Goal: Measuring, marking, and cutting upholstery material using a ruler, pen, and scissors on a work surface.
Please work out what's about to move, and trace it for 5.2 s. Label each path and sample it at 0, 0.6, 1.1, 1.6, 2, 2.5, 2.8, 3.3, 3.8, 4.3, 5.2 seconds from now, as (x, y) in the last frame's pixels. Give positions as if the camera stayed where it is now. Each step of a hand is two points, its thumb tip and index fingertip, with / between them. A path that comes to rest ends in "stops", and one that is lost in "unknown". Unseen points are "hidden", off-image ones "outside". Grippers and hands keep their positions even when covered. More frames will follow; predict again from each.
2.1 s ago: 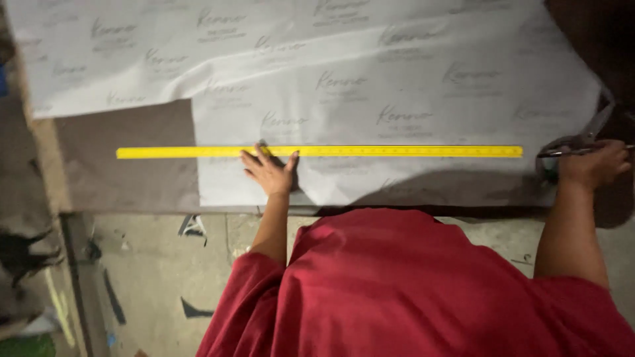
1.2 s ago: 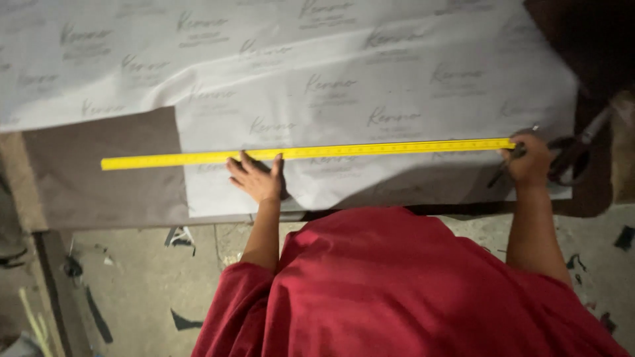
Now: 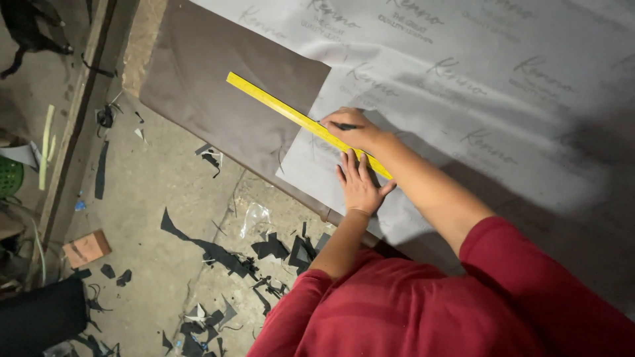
long yellow ruler: (372, 164) (400, 179) (411, 193) (454, 149) (429, 147) (424, 146) (428, 147) (442, 150) (452, 159) (446, 148) (628, 231)
black pen: (342, 126) (601, 313) (574, 317) (615, 267) (608, 266) (607, 269) (606, 262) (445, 93) (420, 118) outside hidden
left hand: (399, 183)/(363, 155) (396, 180)/(358, 151) (366, 172)/(328, 151) (389, 119)/(350, 94) (388, 113)/(348, 91) (395, 114)/(357, 91) (394, 116)/(355, 91) (396, 117)/(356, 89) (393, 115)/(353, 88) (393, 112)/(351, 86) (404, 200)/(384, 173)
right hand: (327, 125)/(322, 124) (573, 289)/(569, 280) (567, 292)/(574, 291) (614, 245)/(621, 245) (613, 242)/(618, 240) (605, 242)/(611, 246) (603, 242)/(613, 240) (422, 85)/(421, 83) (401, 114)/(399, 111) outside unknown

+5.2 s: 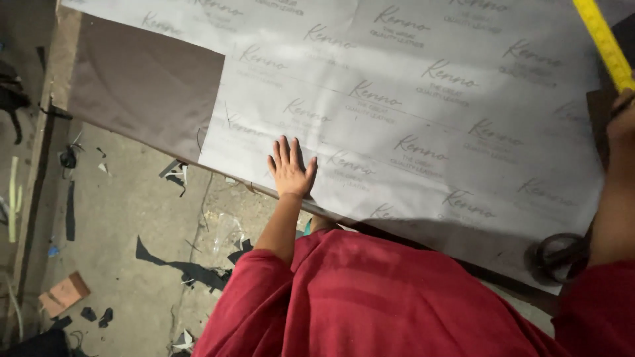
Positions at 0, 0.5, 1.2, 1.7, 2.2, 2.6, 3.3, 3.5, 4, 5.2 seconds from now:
long yellow ruler: (537, 152) outside stops
large tailor's scissors: (568, 256) (560, 256) (550, 255) (476, 323) (481, 322) (490, 314) (500, 277) (505, 279) (510, 251) (542, 221)
left hand: (318, 159)/(295, 138) (319, 159)/(299, 137) (313, 150)/(295, 130) (402, 195)/(397, 173) (471, 268)/(486, 257) (481, 266)/(483, 262) (489, 268)/(489, 263) (489, 268)/(488, 264) (491, 266)/(489, 263) (494, 226)/(491, 223)

